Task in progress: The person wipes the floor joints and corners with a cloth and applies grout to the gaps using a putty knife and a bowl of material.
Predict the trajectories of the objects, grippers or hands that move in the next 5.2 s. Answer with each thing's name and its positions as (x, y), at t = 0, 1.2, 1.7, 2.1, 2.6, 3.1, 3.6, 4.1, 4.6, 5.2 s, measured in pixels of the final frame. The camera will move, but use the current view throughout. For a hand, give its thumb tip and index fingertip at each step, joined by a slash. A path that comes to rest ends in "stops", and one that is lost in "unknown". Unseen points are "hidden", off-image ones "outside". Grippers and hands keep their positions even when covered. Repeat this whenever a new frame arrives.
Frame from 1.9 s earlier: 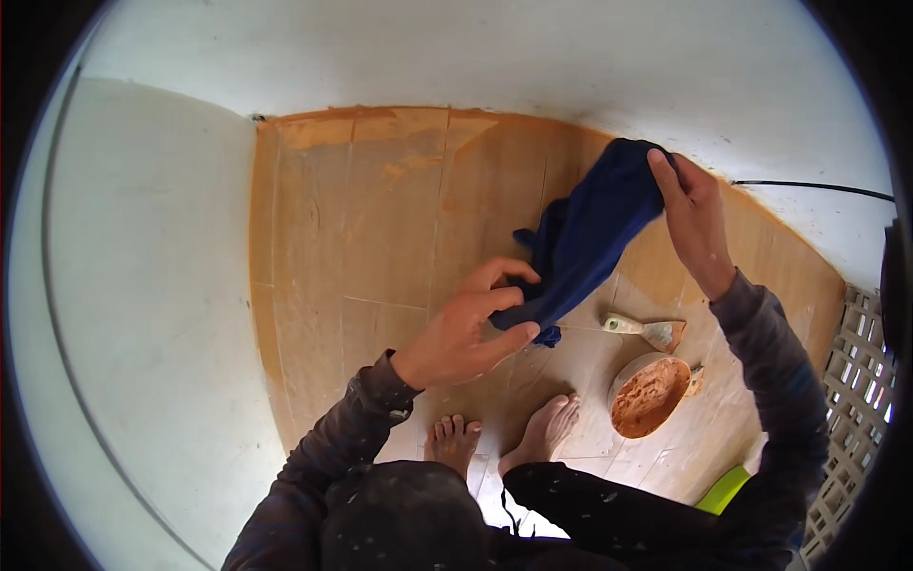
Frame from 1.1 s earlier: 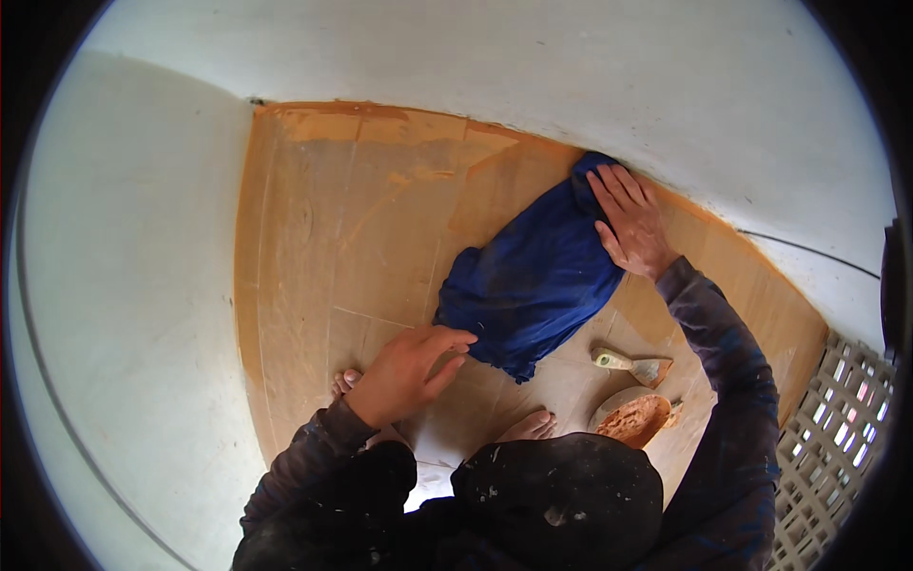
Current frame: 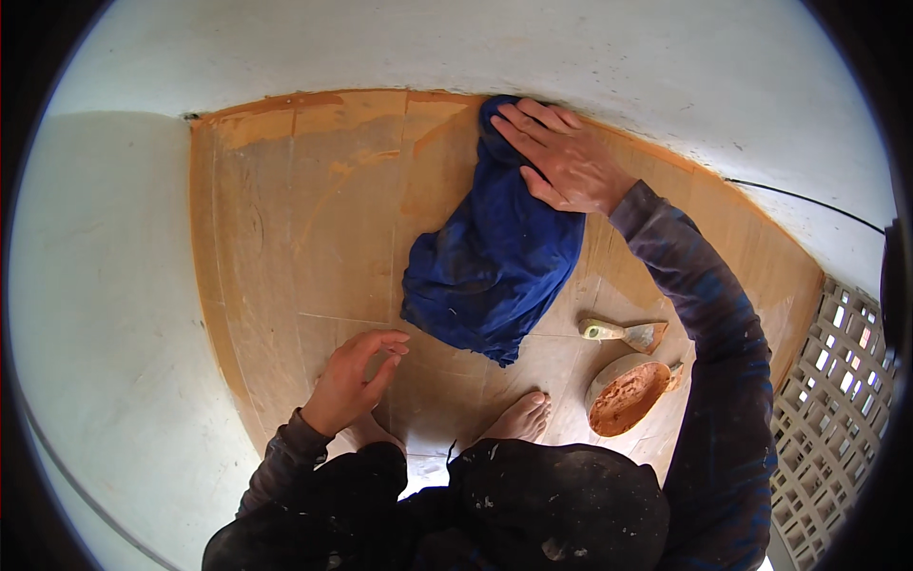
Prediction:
dark blue cloth: (495, 257) (378, 269) (357, 268) (347, 258) (343, 257) (348, 251) (355, 247) (377, 242) (428, 226) (490, 250)
left hand: (396, 362)/(403, 338) (324, 305)/(301, 275) (253, 344)/(242, 327) (300, 355)/(283, 352) (297, 329)/(287, 322) (294, 331)/(288, 323) (300, 324)/(295, 317) (303, 325)/(299, 318) (307, 329)/(303, 320) (455, 312)/(466, 265)
right hand: (528, 166)/(503, 118) (422, 292)/(424, 246) (480, 180)/(486, 163) (348, 192)/(353, 160) (309, 179)/(299, 128) (323, 172)/(321, 117) (361, 165)/(369, 110) (414, 162)/(430, 112) (516, 177)/(528, 149) (606, 208)/(639, 182)

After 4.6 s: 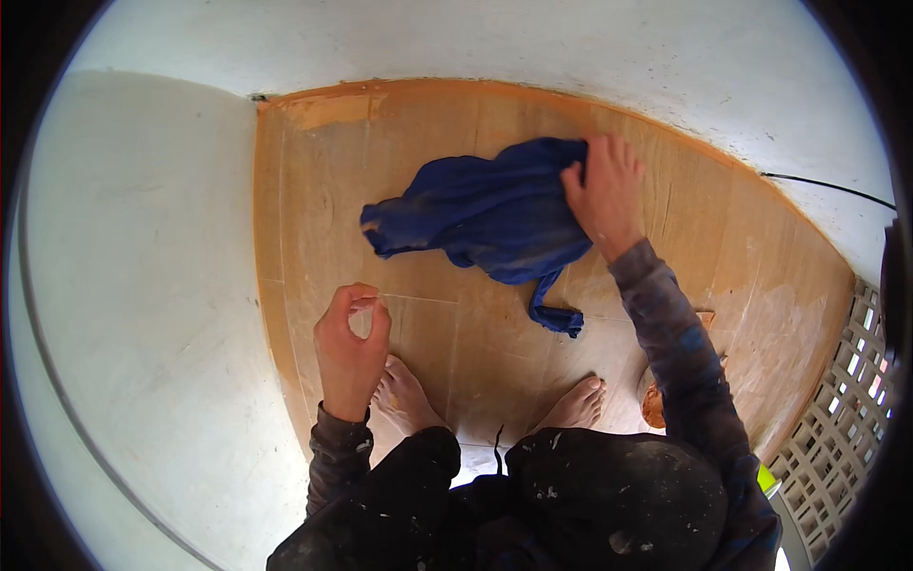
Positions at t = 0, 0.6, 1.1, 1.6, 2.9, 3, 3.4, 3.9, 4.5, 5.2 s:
dark blue cloth: (496, 211) (557, 233) (532, 213) (427, 247) (512, 197) (478, 198) (389, 190) (381, 232) (407, 192) (404, 187)
left hand: (378, 302)/(374, 294) (523, 292)/(536, 245) (519, 280)/(538, 237) (418, 306)/(415, 274) (498, 277)/(488, 260) (473, 283)/(461, 267) (417, 275)/(399, 262) (403, 315)/(390, 309) (449, 277)/(447, 260) (444, 272)/(444, 254)
right hand: (578, 167)/(588, 142) (661, 194)/(686, 172) (564, 192)/(585, 129) (422, 230)/(414, 201) (516, 159)/(546, 105) (479, 161)/(501, 102) (374, 158)/(371, 104) (364, 199)/(361, 163) (438, 142)/(435, 91) (444, 143)/(443, 93)

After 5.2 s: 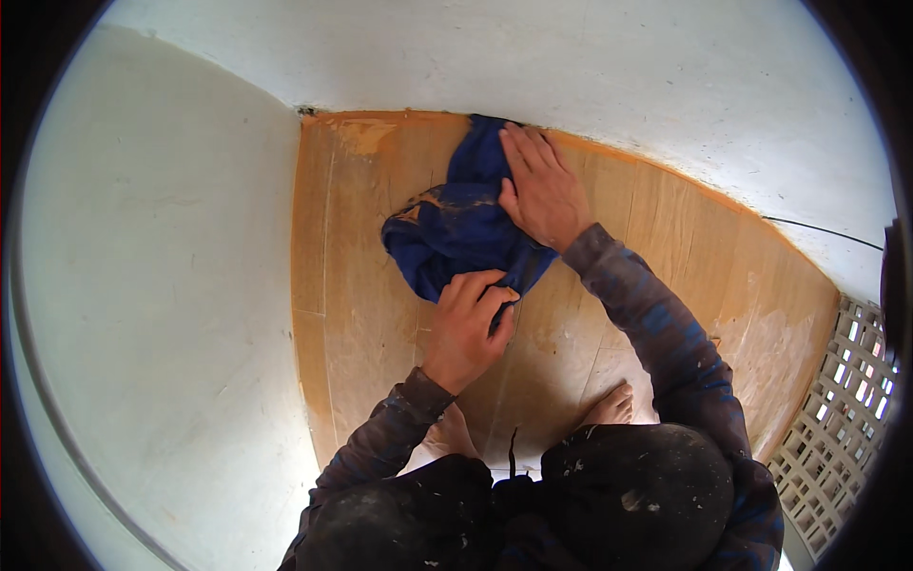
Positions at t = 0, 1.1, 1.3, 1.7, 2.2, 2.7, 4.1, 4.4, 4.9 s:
dark blue cloth: (468, 226) (508, 242) (498, 233) (478, 233) (493, 239) (484, 234) (512, 229) (530, 234) (517, 233)
left hand: (504, 311)/(508, 295) (536, 330)/(541, 326) (524, 319)/(527, 313) (505, 311)/(509, 301) (511, 326)/(515, 320) (501, 316)/(508, 311) (518, 321)/(527, 316) (526, 324)/(531, 319) (530, 326)/(533, 321)
right hand: (505, 183)/(508, 133) (532, 195)/(524, 149) (501, 180)/(485, 135) (448, 172)/(435, 129) (507, 178)/(494, 142) (480, 172)/(474, 131) (530, 174)/(535, 136) (581, 187)/(592, 164) (545, 195)/(558, 150)

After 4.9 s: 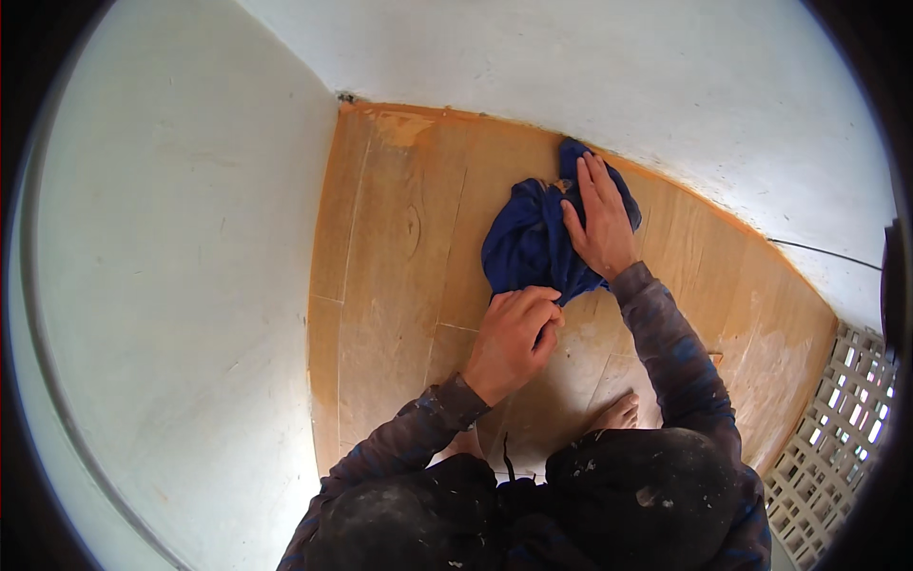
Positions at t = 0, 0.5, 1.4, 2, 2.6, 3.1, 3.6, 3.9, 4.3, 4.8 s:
dark blue cloth: (542, 236) (481, 229) (525, 254) (483, 267) (455, 244) (446, 237) stops
left hand: (549, 325)/(553, 320) (487, 301)/(493, 297) (509, 216)/(511, 209) (397, 278)/(424, 267) (382, 255)/(392, 259) stops
right hand: (568, 202)/(584, 161) (469, 174)/(469, 129) (559, 218)/(564, 193) (557, 156)/(544, 164) (465, 163)/(471, 128) (444, 151)/(423, 125) (466, 158)/(448, 127) (490, 165)/(476, 131) (460, 148)/(443, 123) (486, 159)/(471, 132)

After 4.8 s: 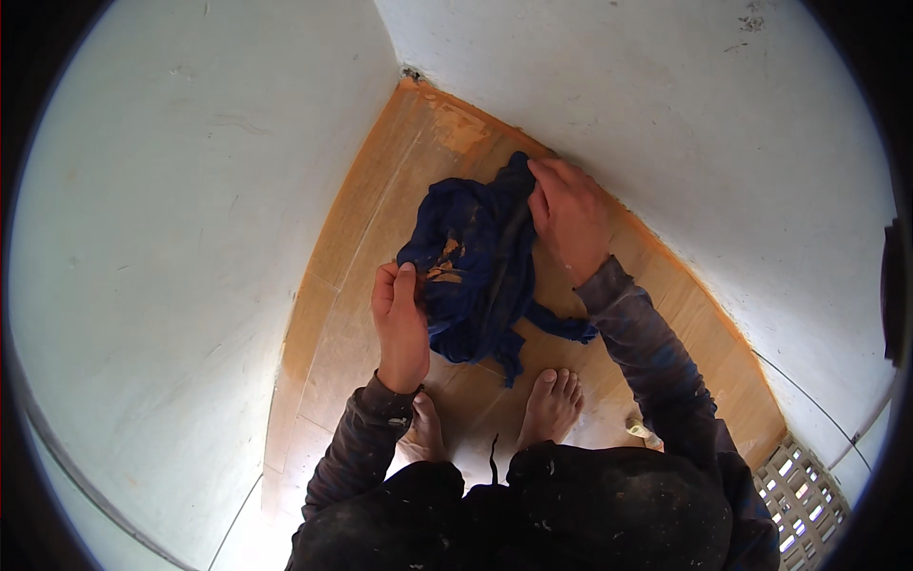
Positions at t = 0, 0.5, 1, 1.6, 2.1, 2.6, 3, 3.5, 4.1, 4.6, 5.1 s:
dark blue cloth: (475, 264) (465, 258) (452, 257) (446, 249) (443, 241) (452, 247) (471, 259) (491, 261) (473, 242) (457, 229) (490, 235)
left hand: (401, 263)/(411, 268) (388, 260)/(398, 262) (377, 258)/(383, 266) (375, 246)/(382, 254) (373, 239)/(380, 247) (384, 244)/(389, 249) (407, 246)/(416, 255) (399, 240)/(395, 229) (449, 248)/(434, 198) (435, 240)/(415, 192) (493, 287)/(490, 238)
right hand: (535, 193)/(531, 160) (464, 153)/(451, 130) (428, 150)/(421, 126) (429, 130)/(420, 104) (408, 117)/(397, 95) (450, 146)/(453, 134) (510, 175)/(508, 157) (551, 205)/(568, 204) (461, 208)/(463, 152) (451, 187)/(461, 127) (524, 236)/(546, 182)

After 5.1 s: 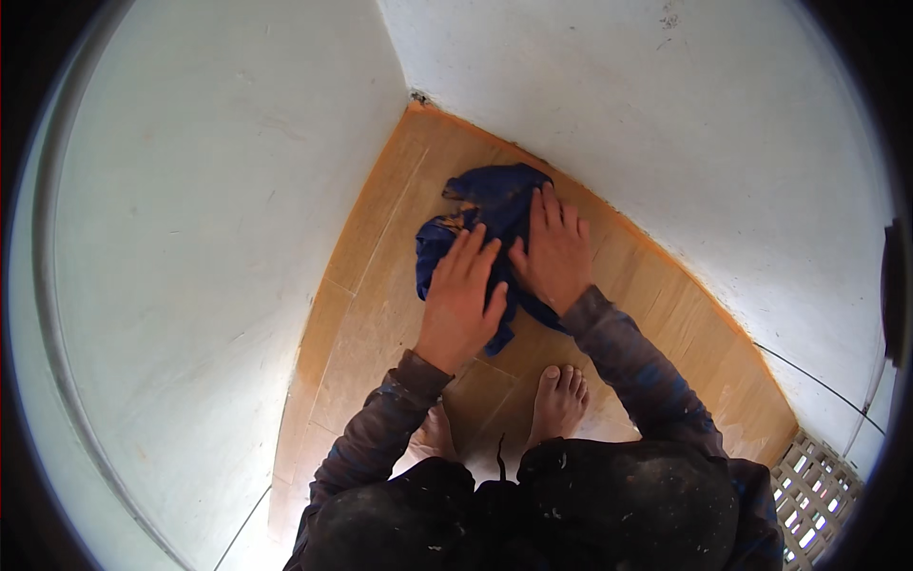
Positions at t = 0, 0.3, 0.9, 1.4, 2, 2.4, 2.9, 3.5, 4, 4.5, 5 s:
dark blue cloth: (492, 240) (481, 235) (447, 228) (448, 230) (459, 230) (497, 239) (501, 243) (513, 249) (556, 296) (565, 278) (439, 249)
left hand: (497, 286)/(492, 240) (482, 282)/(475, 237) (441, 265)/(427, 223) (439, 267)/(423, 225) (439, 253)/(418, 210) (482, 256)/(473, 214) (491, 260)/(489, 237) (503, 266)/(503, 240) (566, 324)/(563, 305) (536, 318)/(535, 271) (417, 282)/(400, 261)
right hand: (524, 242)/(541, 191) (491, 219)/(503, 164) (432, 207)/(440, 148) (429, 197)/(436, 135) (463, 206)/(478, 149) (519, 239)/(538, 185) (529, 242)/(540, 183) (546, 246)/(558, 190) (610, 312)/(618, 289) (542, 294)/(591, 242) (420, 256)/(401, 190)

